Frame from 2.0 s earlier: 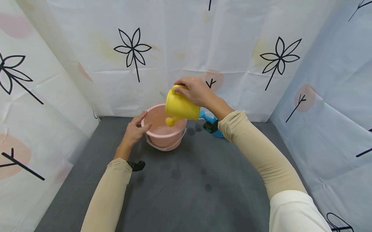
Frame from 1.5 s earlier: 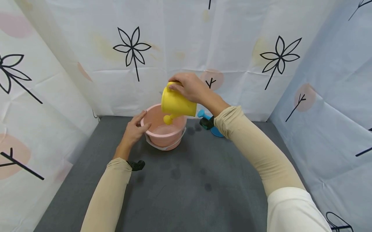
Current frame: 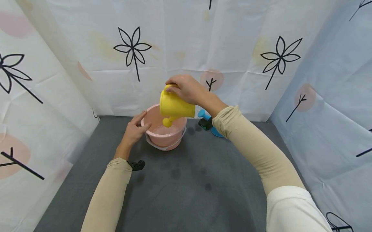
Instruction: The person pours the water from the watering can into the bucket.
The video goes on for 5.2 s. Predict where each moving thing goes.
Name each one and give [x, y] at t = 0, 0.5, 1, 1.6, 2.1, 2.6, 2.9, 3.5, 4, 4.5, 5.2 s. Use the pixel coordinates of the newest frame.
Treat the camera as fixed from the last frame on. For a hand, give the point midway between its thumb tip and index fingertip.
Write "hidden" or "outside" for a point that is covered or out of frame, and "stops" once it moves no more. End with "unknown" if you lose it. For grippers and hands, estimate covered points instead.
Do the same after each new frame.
yellow watering can: [176, 105] [183, 102] [191, 105] [197, 113] [203, 119] [202, 124] [211, 126] [236, 133] [257, 135] [266, 137] [267, 141]
right hand: [165, 87] [175, 84] [190, 87] [206, 98] [214, 109] [218, 116] [229, 120] [256, 133] [279, 137] [285, 137] [283, 142]

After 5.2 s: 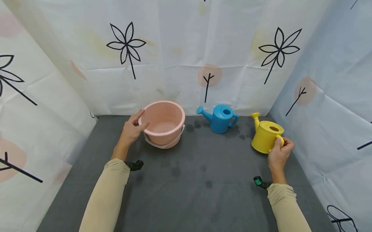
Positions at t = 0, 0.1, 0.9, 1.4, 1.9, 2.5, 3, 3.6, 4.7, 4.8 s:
right hand: [282, 137] [282, 138] [279, 141] [271, 134] [247, 125] [237, 117] [236, 114] [231, 121] stops

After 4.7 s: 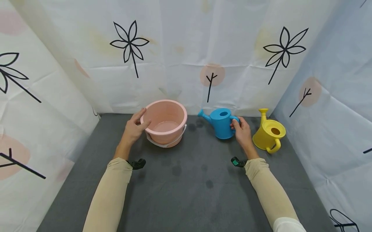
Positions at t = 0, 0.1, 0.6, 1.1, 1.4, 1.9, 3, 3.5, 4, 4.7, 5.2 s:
blue watering can: [223, 123] [223, 123] [225, 121] [224, 117] [220, 116] [212, 118] [201, 118] [199, 116] [199, 115] stops
right hand: [233, 119] [234, 120] [238, 117] [239, 111] [237, 108] [225, 109] [210, 107] [206, 105] [204, 105] [201, 103] [200, 102]

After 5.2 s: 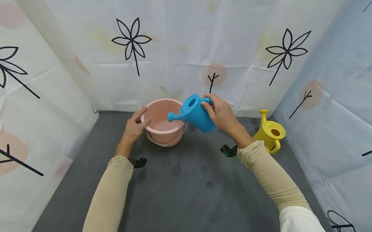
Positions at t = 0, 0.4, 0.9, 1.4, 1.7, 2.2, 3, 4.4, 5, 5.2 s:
right hand: [202, 102] [202, 100] [199, 98] [198, 98] [198, 98] [198, 97] [197, 97] stops

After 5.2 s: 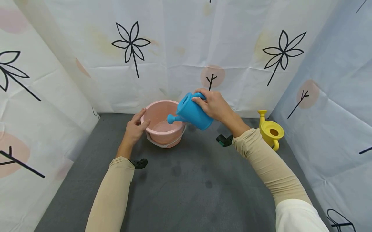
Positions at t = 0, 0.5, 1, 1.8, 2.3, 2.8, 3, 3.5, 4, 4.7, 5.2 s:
right hand: [193, 97] [192, 97] [191, 96] [189, 96] [188, 96] [188, 96] [187, 96] [187, 95] [187, 94] [185, 94] [184, 94]

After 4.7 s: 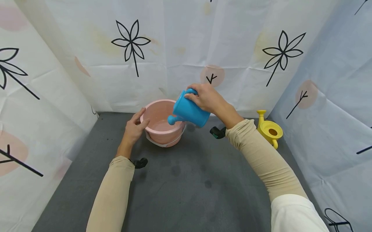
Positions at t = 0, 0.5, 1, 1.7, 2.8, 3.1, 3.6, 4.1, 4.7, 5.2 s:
blue watering can: [191, 110] [191, 109] [190, 109] [189, 108] [188, 108] [188, 108] [187, 107] [185, 102] [186, 101] [189, 100]
right hand: [185, 93] [184, 93] [183, 93] [181, 92] [178, 92] [178, 92] [177, 91] [174, 86] [174, 84] [181, 84]

